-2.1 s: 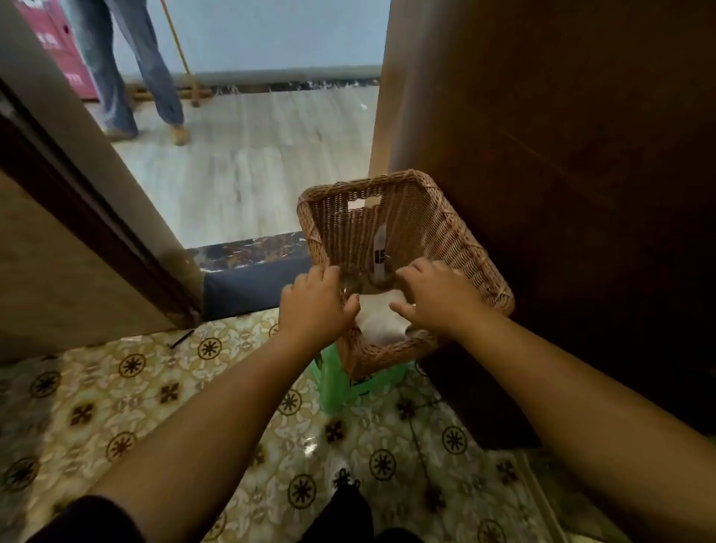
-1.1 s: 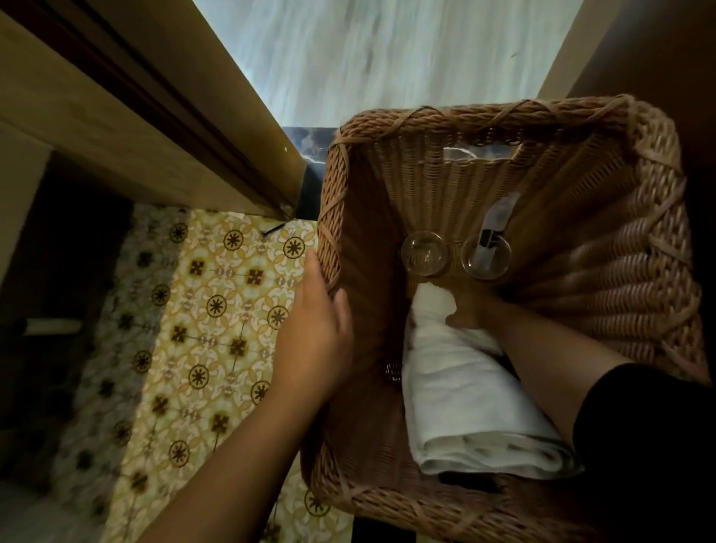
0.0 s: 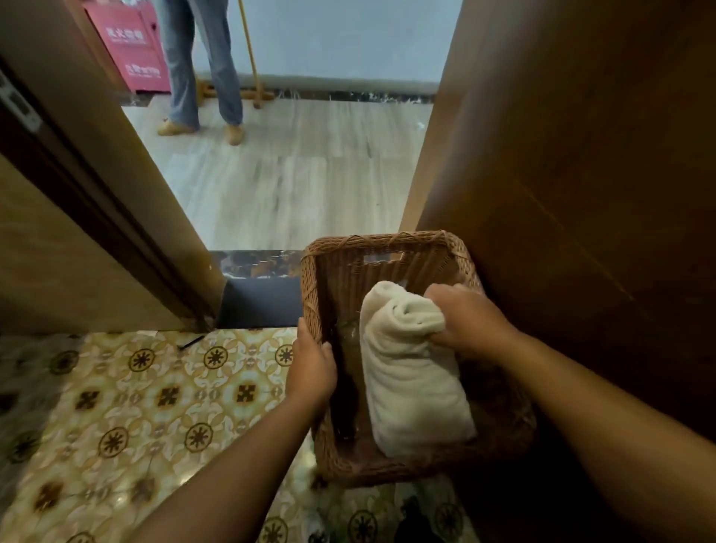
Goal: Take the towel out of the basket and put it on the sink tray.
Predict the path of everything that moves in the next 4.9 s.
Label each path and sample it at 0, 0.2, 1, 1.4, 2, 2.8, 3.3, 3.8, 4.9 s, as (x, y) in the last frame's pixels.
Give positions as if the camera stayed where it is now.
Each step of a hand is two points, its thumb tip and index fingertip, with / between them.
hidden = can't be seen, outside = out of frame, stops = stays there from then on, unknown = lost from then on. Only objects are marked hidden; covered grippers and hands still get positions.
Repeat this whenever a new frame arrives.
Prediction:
white folded towel: (412, 372) (423, 364) outside outside outside outside outside outside outside
left hand: (325, 339)/(298, 314) (326, 339)/(301, 310) outside/(91, 514) outside outside outside outside outside outside
right hand: (420, 331)/(427, 311) (463, 365)/(468, 334) outside outside outside outside outside outside outside

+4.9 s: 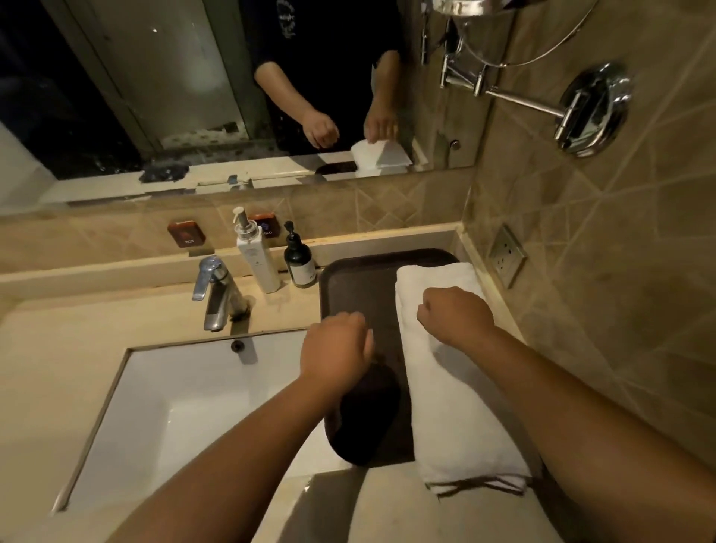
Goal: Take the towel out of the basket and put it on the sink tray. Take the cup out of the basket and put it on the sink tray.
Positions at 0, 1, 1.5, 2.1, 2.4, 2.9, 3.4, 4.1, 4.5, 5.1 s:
left hand: (370, 330)/(361, 343) outside unknown
right hand: (424, 304)/(432, 312) outside unknown

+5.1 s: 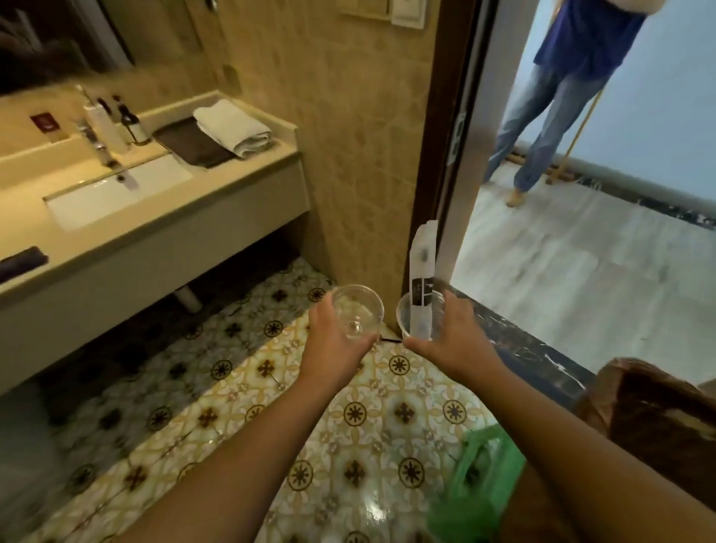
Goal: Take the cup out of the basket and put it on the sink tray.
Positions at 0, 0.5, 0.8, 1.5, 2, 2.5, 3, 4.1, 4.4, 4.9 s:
clear plastic cup: (357, 312) (246, 235) (214, 180) (162, 120) (160, 119) (164, 125) stops
clear plastic cup: (421, 316) (300, 217) (263, 162) (191, 103) (183, 106) (185, 115) stops
white toothbrush packet with black label: (422, 284) (300, 196) (258, 145) (188, 91) (177, 97) (179, 108) (176, 105) (177, 103) (193, 139) (200, 149)
left hand: (376, 330)/(330, 289) (263, 242)/(223, 223) (231, 184)/(192, 174) (177, 122)/(145, 115) (172, 120)/(146, 117) (175, 126)/(152, 122) (175, 127)/(153, 124) (173, 109)/(177, 114) (191, 145)/(196, 146) (202, 154)/(198, 152)
right hand: (400, 340)/(432, 294) (288, 235)/(315, 202) (256, 176)/(276, 145) (187, 115)/(200, 93) (180, 115)/(189, 101) (182, 122)/(189, 111) (176, 112)/(187, 105) (176, 102)/(179, 102) (191, 138)/(193, 137) (201, 147)/(200, 143)

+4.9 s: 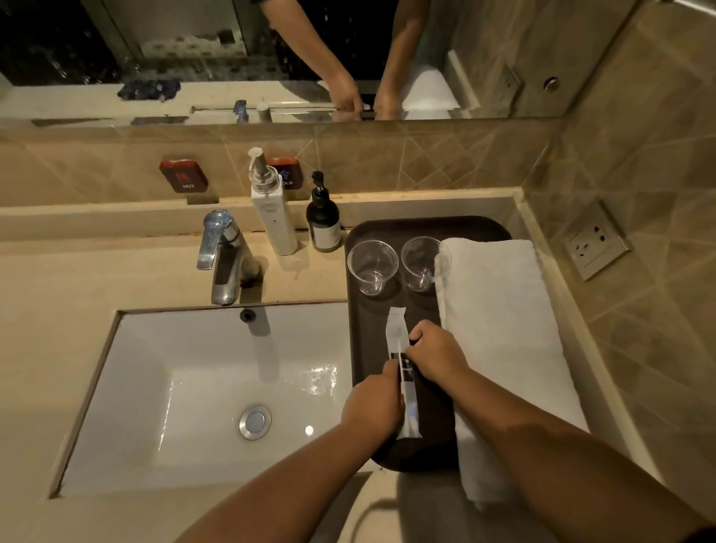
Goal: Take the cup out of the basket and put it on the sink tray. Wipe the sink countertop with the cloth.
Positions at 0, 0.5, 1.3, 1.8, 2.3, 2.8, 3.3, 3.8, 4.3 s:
left hand: (400, 388)/(396, 363) (378, 360)/(370, 347) (238, 428)/(215, 396) outside outside outside outside outside outside
right hand: (410, 348)/(412, 345) (403, 342)/(407, 328) (296, 409)/(294, 360) outside/(34, 485) outside outside outside outside outside

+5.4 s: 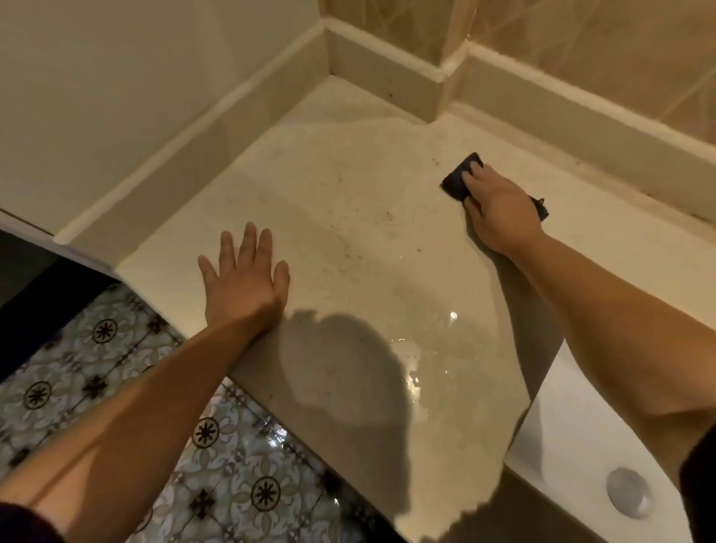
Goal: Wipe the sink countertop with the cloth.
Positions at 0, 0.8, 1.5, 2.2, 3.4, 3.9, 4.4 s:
dark folded cloth: (483, 190) outside (573, 212) (360, 505) (519, 221) (373, 520) outside
left hand: (280, 262)/(263, 231) (281, 264)/(264, 230) (280, 264)/(262, 231) (280, 263)/(263, 230) (280, 264)/(262, 231) (280, 263)/(262, 230) (295, 265)/(277, 240)
right hand: (470, 202)/(470, 182) (307, 479)/(283, 461) (550, 218)/(553, 203) (334, 539)/(313, 489) (511, 245)/(508, 218) (339, 539)/(320, 515) (364, 513)/(340, 522)

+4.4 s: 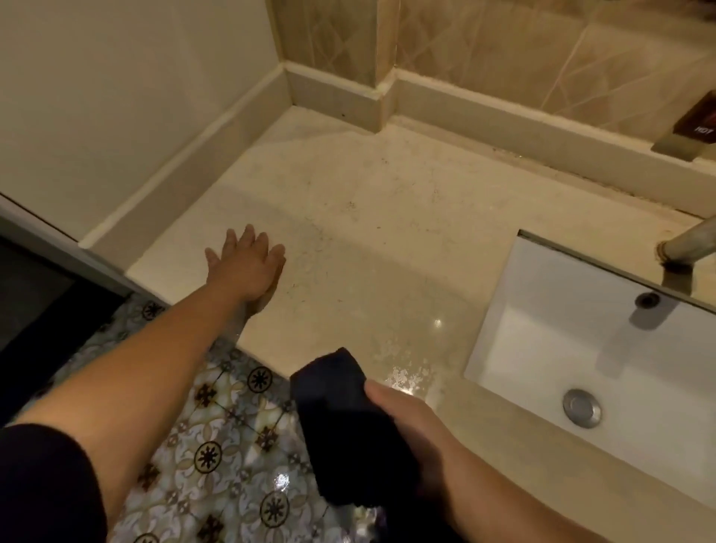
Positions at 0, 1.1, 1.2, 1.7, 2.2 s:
dark folded cloth: (349, 431) (365, 226) (328, 236) (399, 251) (376, 317)
left hand: (278, 247)/(262, 233) (343, 179)/(338, 175) (323, 196)/(326, 186) (341, 258)/(359, 250) (343, 341)/(360, 301)
right hand: (348, 394)/(332, 409) (424, 207)/(409, 192) (338, 254)/(361, 213) (434, 275)/(432, 260) (374, 340)/(398, 318)

